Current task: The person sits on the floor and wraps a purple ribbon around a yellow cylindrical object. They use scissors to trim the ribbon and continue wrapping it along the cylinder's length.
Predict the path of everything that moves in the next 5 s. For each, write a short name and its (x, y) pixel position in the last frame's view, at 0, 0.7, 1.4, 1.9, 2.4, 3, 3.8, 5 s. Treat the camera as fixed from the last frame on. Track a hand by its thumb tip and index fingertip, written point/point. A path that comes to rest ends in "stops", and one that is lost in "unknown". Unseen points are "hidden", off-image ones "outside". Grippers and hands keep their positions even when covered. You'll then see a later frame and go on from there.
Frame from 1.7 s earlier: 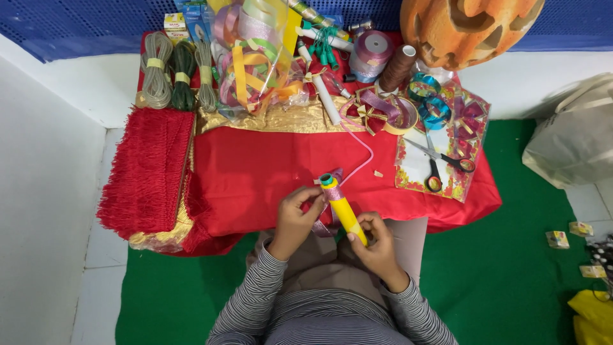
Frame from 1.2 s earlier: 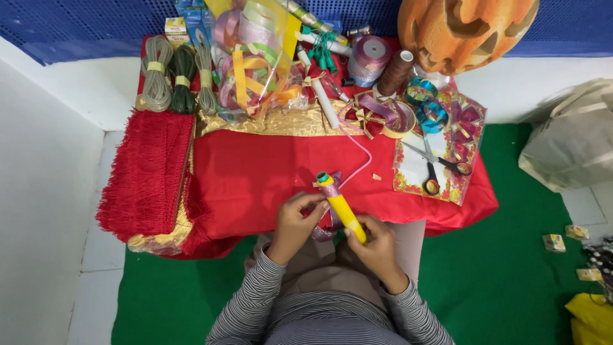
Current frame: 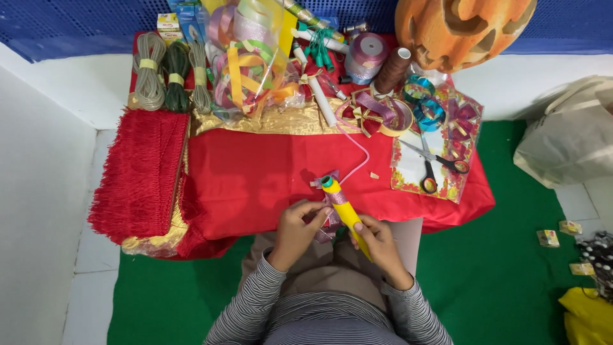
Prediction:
yellow thread spool with green ends: (348, 216) (350, 212) (347, 207) (340, 206) (338, 206) (336, 212) (341, 210) (335, 207)
left hand: (330, 211)/(328, 206) (334, 213)/(331, 207) (335, 218)/(333, 212) (335, 217)/(332, 211) (343, 218)/(334, 213) (332, 217)/(331, 209) (335, 218)/(337, 210) (327, 202)/(330, 199)
right hand: (355, 224)/(344, 221) (357, 219)/(347, 217) (349, 220)/(358, 208) (346, 219)/(358, 207) (347, 217)/(357, 209) (346, 242)/(346, 223) (351, 237)/(348, 221) (421, 229)/(359, 216)

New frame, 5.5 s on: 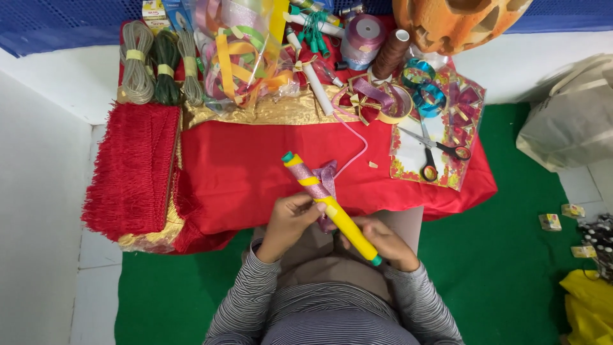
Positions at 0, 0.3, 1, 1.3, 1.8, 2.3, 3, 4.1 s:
yellow thread spool with green ends: (331, 208) (335, 204) (343, 190) (341, 189) (331, 190) (325, 193) (331, 186) (317, 186)
purple glitter ribbon: (321, 192) (325, 194) (332, 186) (330, 185) (326, 191) (321, 185) (327, 185) (318, 189)
left hand: (324, 206)/(325, 200) (329, 207)/(330, 197) (334, 208)/(333, 204) (332, 207)/(330, 203) (339, 208)/(331, 202) (327, 202)/(323, 201) (334, 203)/(330, 198) (337, 202)/(320, 202)
right hand: (369, 225)/(333, 226) (351, 231)/(340, 225) (351, 219)/(347, 212) (348, 218)/(347, 208) (342, 216)/(355, 205) (345, 224)/(342, 208) (340, 221)/(343, 204) (338, 210)/(347, 196)

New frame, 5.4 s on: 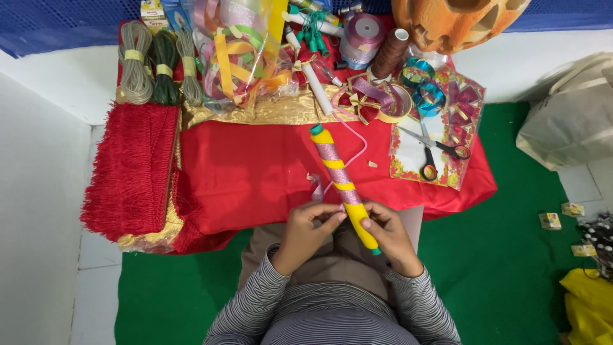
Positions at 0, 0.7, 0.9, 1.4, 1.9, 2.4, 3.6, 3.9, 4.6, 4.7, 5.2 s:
yellow thread spool with green ends: (345, 188) (352, 177) (349, 178) (343, 179) (331, 183) (338, 183) (324, 197) (320, 197) (311, 195) (308, 193) (305, 192)
purple glitter ribbon: (343, 192) (352, 193) (352, 194) (348, 195) (339, 199) (347, 208) (334, 210) (332, 211) (358, 217) (358, 218) (368, 221)
left hand: (345, 216)/(344, 208) (347, 220)/(345, 213) (349, 220)/(346, 214) (346, 219)/(345, 213) (344, 218)/(345, 210) (346, 223)/(348, 227) (331, 206)/(316, 183) (327, 202)/(319, 186) (312, 200)/(307, 179) (307, 198)/(304, 179) (302, 194)/(302, 181)
right hand: (359, 219)/(352, 214) (360, 212)/(362, 201) (358, 213)/(363, 201) (352, 214)/(364, 201) (346, 217)/(358, 202) (349, 214)/(359, 204) (342, 224)/(351, 213) (342, 225)/(349, 207) (374, 216)/(371, 215) (376, 220)/(373, 218) (380, 220)/(374, 216)

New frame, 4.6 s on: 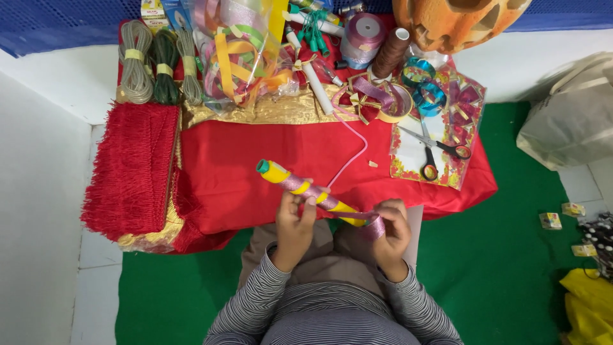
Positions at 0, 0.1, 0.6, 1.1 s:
right hand: (375, 215)/(372, 214) (377, 219)/(374, 217) (381, 219)/(375, 215) (391, 193)/(386, 209)

